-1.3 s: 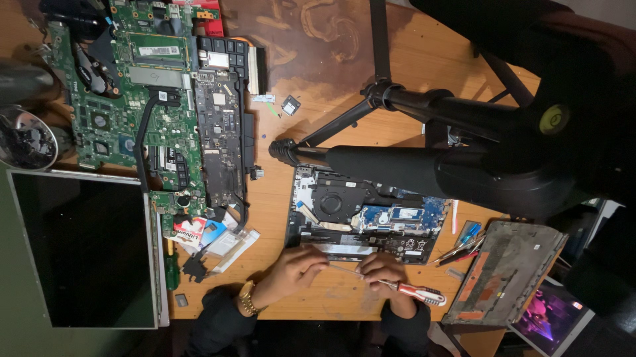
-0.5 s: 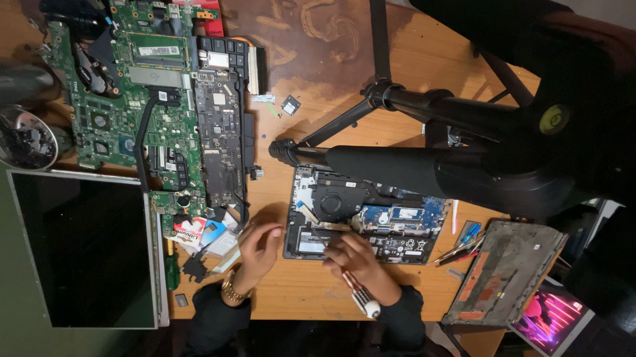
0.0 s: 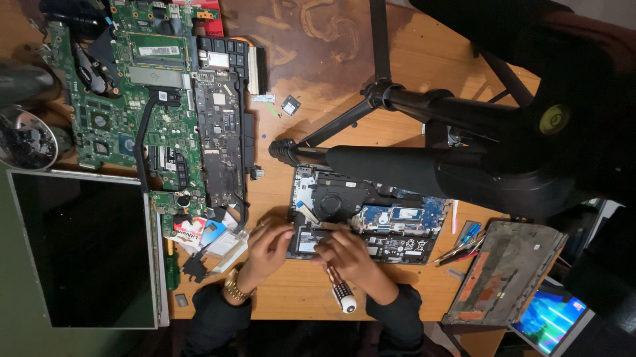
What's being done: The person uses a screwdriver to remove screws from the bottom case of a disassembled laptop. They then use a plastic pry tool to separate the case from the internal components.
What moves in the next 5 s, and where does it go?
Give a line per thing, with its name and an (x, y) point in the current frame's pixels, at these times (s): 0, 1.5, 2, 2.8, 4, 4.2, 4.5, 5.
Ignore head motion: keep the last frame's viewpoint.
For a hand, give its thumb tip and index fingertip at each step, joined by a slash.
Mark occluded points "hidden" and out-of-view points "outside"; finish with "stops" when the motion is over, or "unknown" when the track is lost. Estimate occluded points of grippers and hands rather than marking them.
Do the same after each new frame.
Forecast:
red and white screwdriver: (338, 285) (331, 289) (329, 294) (323, 292) stops
left hand: (291, 230)/(292, 226) (320, 245)/(319, 232) (319, 254)/(317, 240) (319, 254)/(315, 238) (319, 247)/(316, 239) stops
right hand: (310, 260)/(322, 250) (314, 266)/(317, 258) (318, 271)/(316, 266) (319, 259)/(312, 264) (317, 275)/(316, 271) (316, 280)/(313, 269) (316, 273)/(316, 269) (318, 271)/(314, 264)

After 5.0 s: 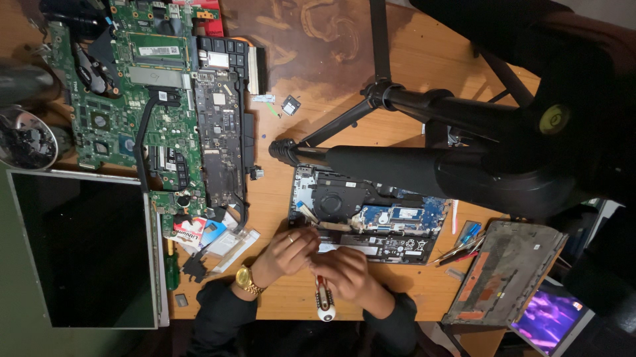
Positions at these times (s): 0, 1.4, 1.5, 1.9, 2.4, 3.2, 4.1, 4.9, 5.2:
red and white screwdriver: (323, 294) (444, 241) (448, 241) (443, 249) stops
left hand: (316, 248)/(313, 239) (318, 248)/(320, 241) (317, 248)/(320, 241) (317, 247)/(321, 239) (319, 246)/(323, 239) (372, 236)/(384, 216) (367, 271)/(379, 256) (369, 261)/(376, 239) (361, 264)/(372, 243)
right hand: (317, 272)/(313, 264) (436, 262)/(445, 254) (435, 259)/(443, 252) (452, 267)/(459, 264) (463, 257)/(468, 256) (471, 254)/(474, 255) (490, 262)/(491, 263) (471, 248)/(477, 243) (485, 259)/(487, 255)

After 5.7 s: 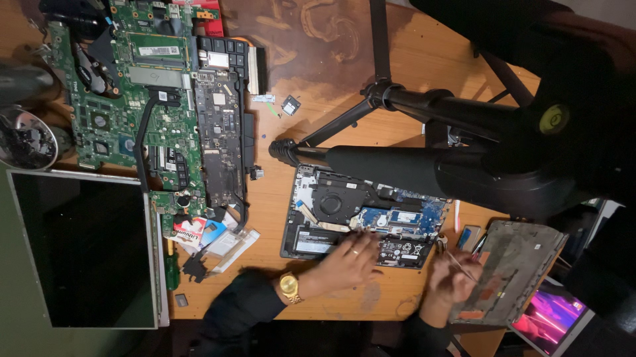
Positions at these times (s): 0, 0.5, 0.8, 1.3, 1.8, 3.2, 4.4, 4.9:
thin metal pry tool: (459, 265) (462, 226) (456, 239) (457, 236) (455, 236) (455, 236) (465, 234) (482, 229)
left hand: (384, 271)/(376, 245) (414, 239)/(423, 216) (420, 245)/(426, 216) (419, 246)/(427, 216) (420, 245)/(428, 216) (419, 244)/(426, 216) (423, 236)/(429, 217) (452, 193)/(451, 184)
right hand: (462, 273)/(460, 269) (464, 239)/(462, 239) (453, 233)/(455, 238) (454, 221)/(455, 233) (450, 221)/(454, 232) (451, 220)/(453, 230) (462, 234)/(466, 237) (484, 236)/(484, 234)

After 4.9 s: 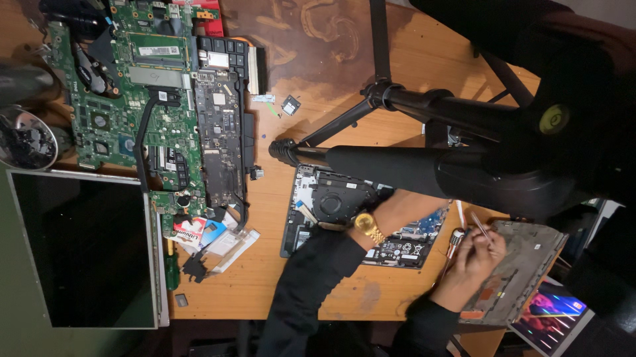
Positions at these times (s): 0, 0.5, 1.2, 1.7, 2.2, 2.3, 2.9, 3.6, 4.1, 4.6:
thin metal pry tool: (482, 229) (471, 207) (467, 205) (467, 205) (467, 205) (467, 205) (471, 206) hidden hidden hidden
left hand: (452, 193)/(451, 184) (432, 188)/(439, 182) (432, 188)/(434, 185) (437, 193)/(440, 189) (425, 232)/(432, 206) (428, 235)/(433, 205) stops
right hand: (484, 236)/(484, 234) (474, 204)/(476, 198) (471, 203)/(469, 201) (471, 202)/(469, 201) (471, 203)/(470, 204) (471, 203)/(469, 203) (470, 203)/(467, 201) (461, 206)/(463, 210) (445, 203)/(448, 198) (447, 201)/(453, 194)

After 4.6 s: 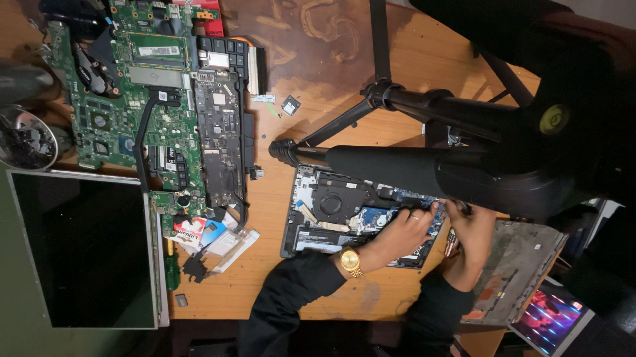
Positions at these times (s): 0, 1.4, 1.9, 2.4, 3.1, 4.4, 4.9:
left hand: (430, 235)/(433, 203) (428, 218)/(436, 201) (427, 218)/(435, 199) (425, 217)/(435, 199) (425, 218)/(434, 199) (421, 227)/(432, 204) (422, 226)/(432, 205)
right hand: (447, 202)/(452, 194) (450, 197)/(454, 198) (449, 198)/(453, 199) (452, 200)/(452, 195) (451, 204)/(453, 195) (461, 201)/(458, 199) (504, 215)/(490, 212)

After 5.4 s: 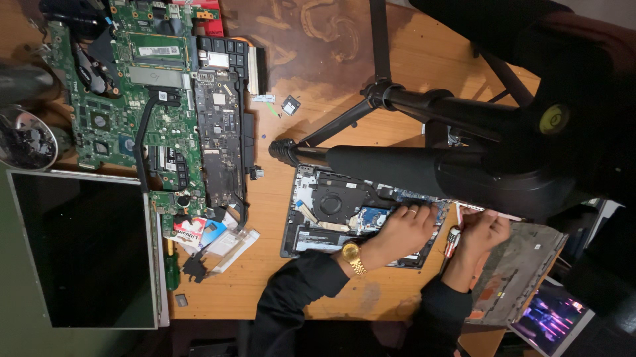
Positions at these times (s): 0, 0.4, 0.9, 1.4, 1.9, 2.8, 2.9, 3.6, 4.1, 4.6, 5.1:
left hand: (430, 227)/(433, 206) (423, 217)/(433, 201) (425, 215)/(436, 197) (425, 216)/(440, 198) (423, 217)/(440, 199) (426, 218)/(439, 198) (426, 218)/(440, 198) (433, 224)/(437, 205) (436, 242)/(440, 208) stops
right hand: (495, 210)/(479, 203) (492, 211)/(476, 204) (492, 212)/(476, 207) (492, 215)/(476, 209) (490, 215)/(477, 216) (498, 223)/(488, 216) (497, 224)/(487, 216) (484, 229)/(495, 215) (481, 236)/(481, 222) (475, 233)/(474, 218) (477, 221)/(481, 217)

